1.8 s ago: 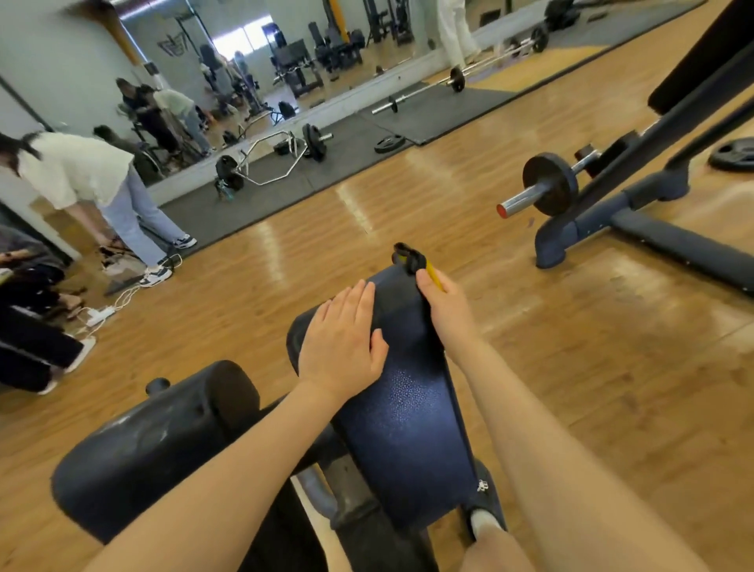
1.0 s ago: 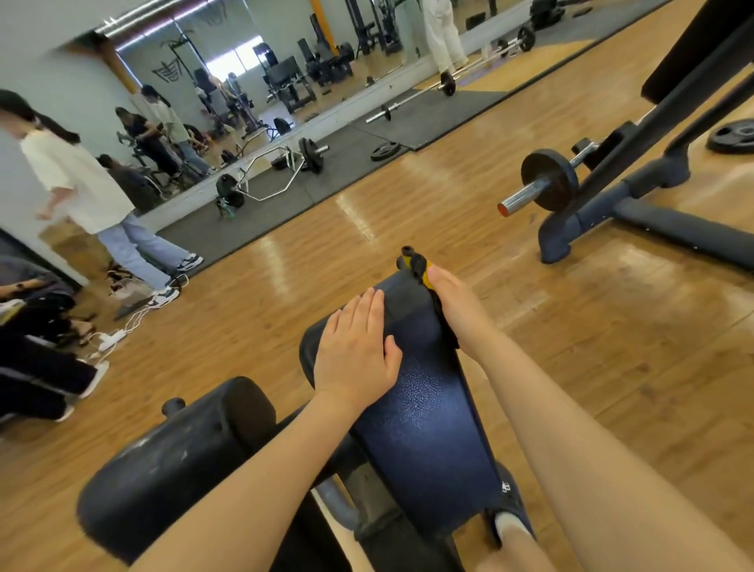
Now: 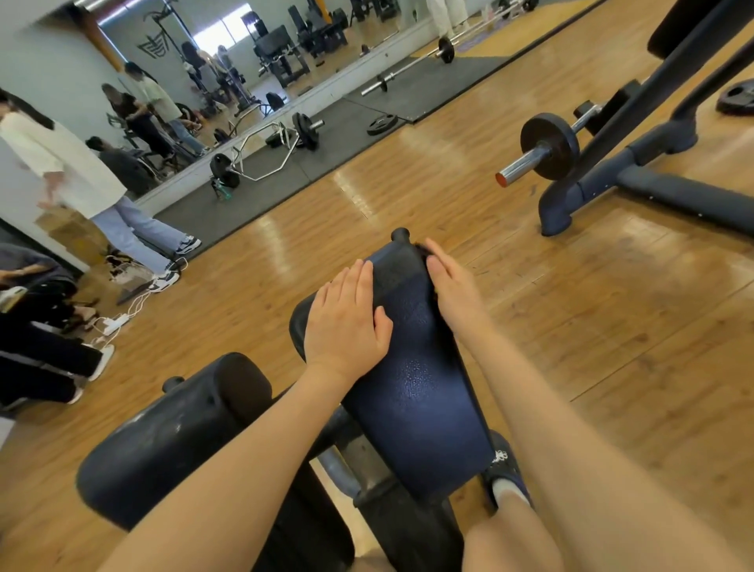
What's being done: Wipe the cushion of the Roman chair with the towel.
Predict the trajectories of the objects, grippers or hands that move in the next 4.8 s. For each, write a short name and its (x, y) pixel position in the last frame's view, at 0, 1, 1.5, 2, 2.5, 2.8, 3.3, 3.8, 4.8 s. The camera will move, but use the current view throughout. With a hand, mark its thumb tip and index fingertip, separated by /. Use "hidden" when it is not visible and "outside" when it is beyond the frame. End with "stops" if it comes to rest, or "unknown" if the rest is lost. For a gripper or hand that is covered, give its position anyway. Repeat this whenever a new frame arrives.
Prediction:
yellow and black towel: (455, 333) (417, 243) (471, 373) (438, 287) (449, 322) (480, 399) (460, 344) (430, 319) (331, 298)
left hand: (379, 308)/(363, 271) (380, 307)/(364, 268) (382, 307)/(364, 268) (380, 307)/(364, 267) (381, 307)/(364, 266) (381, 307)/(364, 266) (380, 308)/(364, 268) (351, 323)/(344, 281) (356, 313)/(315, 292)
right hand: (427, 256)/(422, 237) (423, 242)/(400, 238) (477, 364)/(458, 362) (439, 291)/(420, 294) (452, 310)/(433, 302) (480, 408)/(466, 394) (451, 349)/(447, 330) (427, 336)/(424, 297) (360, 258)/(353, 231)

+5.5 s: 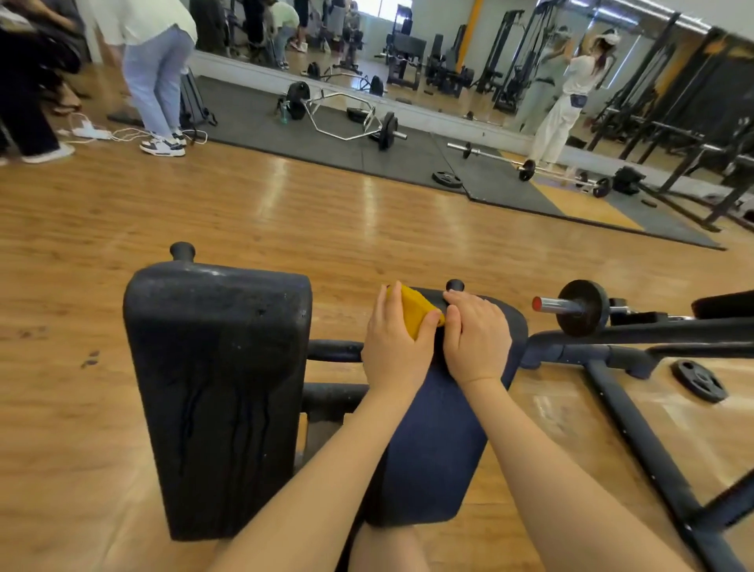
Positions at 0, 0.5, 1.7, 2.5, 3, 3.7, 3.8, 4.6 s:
yellow and black towel: (415, 309) (391, 381) (392, 385) (417, 324) (394, 350) (368, 422) (361, 450) (397, 347)
left hand: (434, 305)/(393, 272) (399, 388)/(377, 361) (405, 394)/(376, 356) (432, 353)/(426, 312) (394, 350)/(389, 311) (374, 431)/(368, 410) (369, 456)/(367, 441) (414, 365)/(417, 326)
right hand: (455, 302)/(445, 298) (453, 304)/(444, 297) (451, 307)/(444, 297) (473, 303)/(448, 295) (459, 315)/(451, 300) stops

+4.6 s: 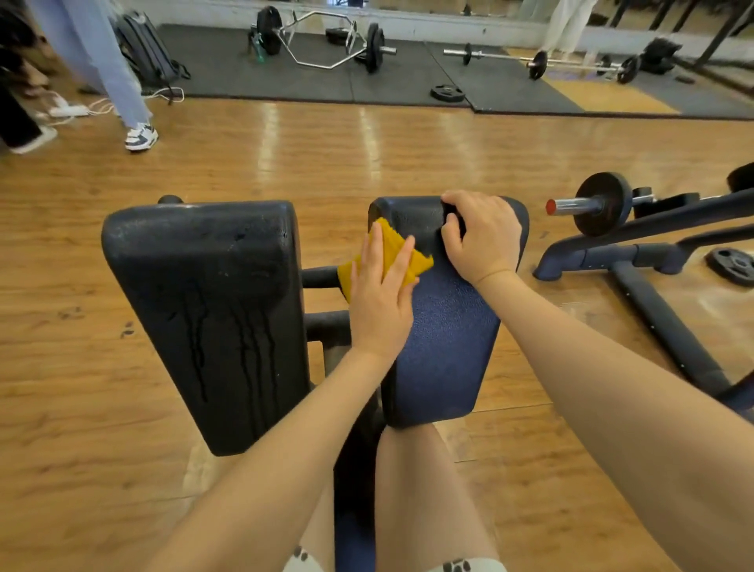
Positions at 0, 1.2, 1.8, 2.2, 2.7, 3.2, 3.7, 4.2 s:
yellow and black towel: (390, 255) (407, 237) (449, 251) (481, 223) (490, 228) (481, 247) (467, 251) (179, 180)
left hand: (410, 271)/(408, 230) (473, 251)/(466, 208) (310, 257)/(276, 193) (246, 267)/(220, 224) (246, 269)/(219, 225) (244, 270)/(219, 223) (246, 271)/(224, 226) (194, 272)/(162, 219)
right hand: (450, 211)/(443, 201) (541, 196)/(527, 171) (392, 237)/(426, 193) (431, 180)/(439, 183) (447, 204)/(457, 182) (447, 244)/(479, 205) (441, 245)/(454, 215) (138, 164)/(148, 168)

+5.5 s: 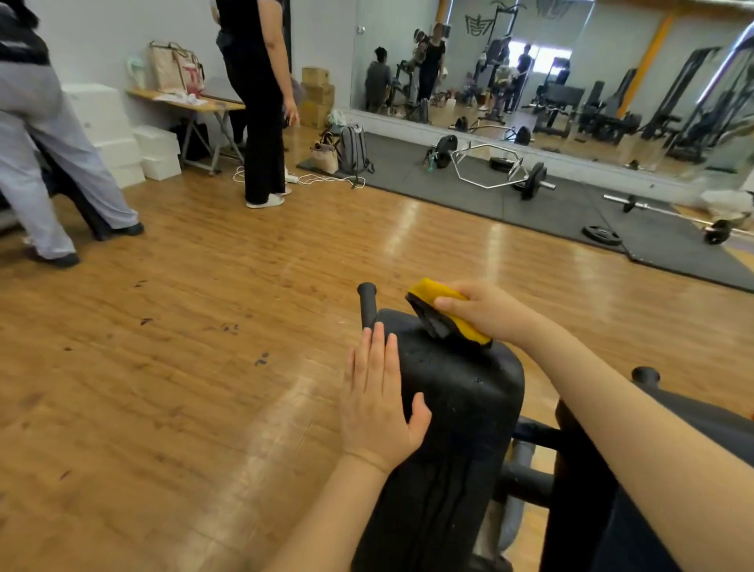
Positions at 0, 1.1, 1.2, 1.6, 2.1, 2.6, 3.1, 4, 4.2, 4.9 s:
yellow and black towel: (442, 309) (470, 348) (464, 345) (415, 329) (400, 312) (462, 332) (482, 348) (420, 364) (428, 359) (462, 367)
left hand: (416, 392)/(387, 333) (413, 389)/(388, 335) (413, 389)/(388, 334) (411, 389)/(385, 334) (411, 389)/(385, 333) (409, 388)/(387, 334) (408, 388)/(386, 335) (385, 429)/(365, 318) (383, 419)/(366, 308) (383, 415)/(397, 320)
right hand: (430, 298)/(429, 305) (458, 357)/(441, 334) (454, 355)/(442, 320) (403, 330)/(388, 300) (382, 321)/(375, 289) (444, 334)/(435, 339) (471, 341)/(457, 328) (378, 382)/(394, 340) (392, 400)/(397, 347) (440, 403)/(437, 351)

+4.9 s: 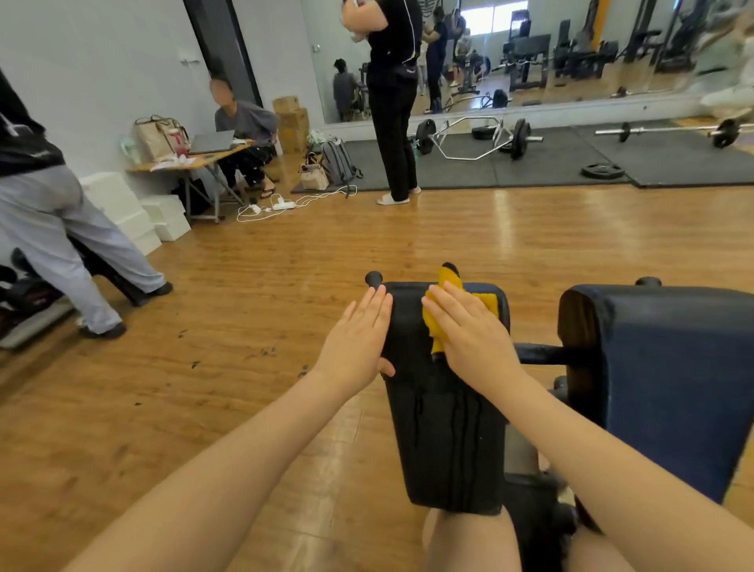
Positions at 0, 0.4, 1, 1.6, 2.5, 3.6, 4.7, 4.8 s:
yellow and black towel: (455, 309) (463, 308) (490, 323) (496, 428) (484, 447) (456, 485) (455, 463) (455, 463)
left hand: (399, 363)/(389, 284) (399, 363)/(390, 282) (397, 366)/(387, 285) (394, 366)/(386, 289) (413, 419)/(389, 327) (412, 422)/(390, 327) (404, 427)/(390, 330) (402, 426)/(390, 330)
right hand: (445, 344)/(431, 302) (456, 295)/(456, 264) (486, 343)/(469, 312) (510, 467)/(472, 431) (495, 495)/(453, 452) (484, 535)/(443, 505) (488, 529)/(435, 487) (485, 518)/(435, 483)

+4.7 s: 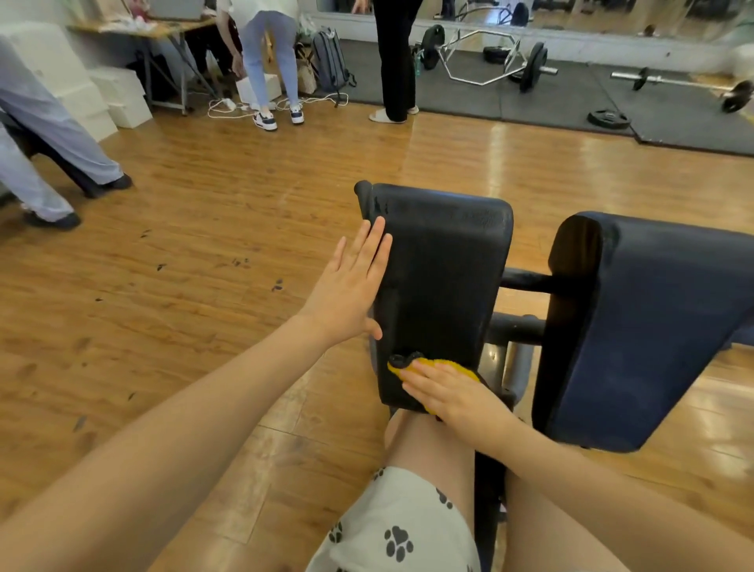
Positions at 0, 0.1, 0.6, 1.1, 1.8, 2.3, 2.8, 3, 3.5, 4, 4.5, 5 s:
yellow and black towel: (429, 372) (429, 370) (416, 333) (417, 295) (408, 373) (450, 379) (453, 387) (485, 374) (511, 248) (516, 247) (516, 301) (494, 324)
left hand: (386, 332)/(384, 230) (385, 331)/(384, 230) (381, 329)/(383, 227) (366, 327)/(382, 229) (384, 334)/(381, 231) (390, 339)/(381, 233) (390, 338)/(382, 232) (405, 332)/(384, 233) (477, 267)/(469, 212) (470, 270)/(469, 212) stops
right hand: (451, 428)/(408, 390) (450, 419)/(408, 386) (420, 372)/(386, 336) (423, 319)/(390, 274) (435, 420)/(395, 402) (467, 431)/(429, 411) (480, 421)/(442, 405) (513, 412)/(472, 376) (510, 236)/(512, 219) (528, 236)/(526, 221) (524, 293)/(517, 278) (488, 326)/(478, 314)

